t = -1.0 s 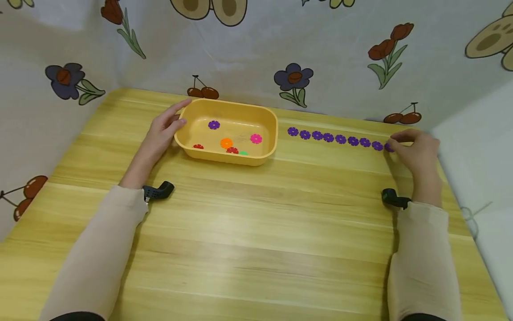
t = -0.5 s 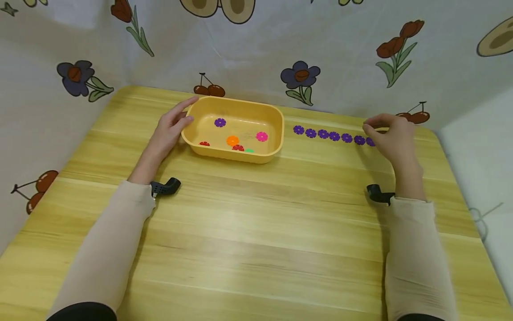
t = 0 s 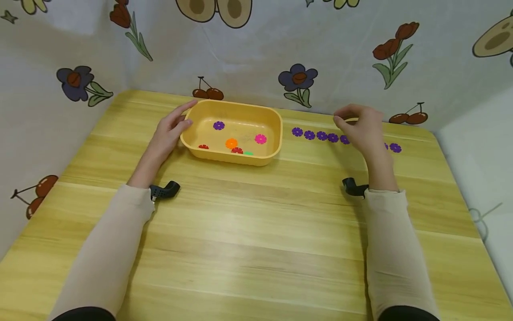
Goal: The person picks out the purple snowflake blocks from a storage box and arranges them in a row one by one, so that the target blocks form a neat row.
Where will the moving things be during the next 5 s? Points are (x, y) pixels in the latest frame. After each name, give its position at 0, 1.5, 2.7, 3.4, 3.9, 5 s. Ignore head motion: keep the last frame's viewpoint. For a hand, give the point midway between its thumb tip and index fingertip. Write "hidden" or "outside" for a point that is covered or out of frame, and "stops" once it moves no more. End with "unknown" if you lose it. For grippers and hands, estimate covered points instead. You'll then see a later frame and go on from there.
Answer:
purple snowflake block: (219, 126) (219, 126) (220, 136) (221, 137) (219, 135) (247, 118)
right hand: (339, 115) (230, 114) (220, 136) (220, 137) (219, 134) (247, 115)

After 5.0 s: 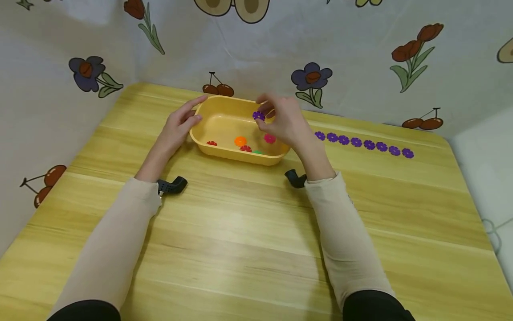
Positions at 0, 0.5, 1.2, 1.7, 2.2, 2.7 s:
purple snowflake block: (259, 116) (287, 113) (328, 119) (369, 129) (396, 129) (427, 142)
right hand: (259, 114) (288, 111) (331, 117) (371, 127) (399, 128) (430, 141)

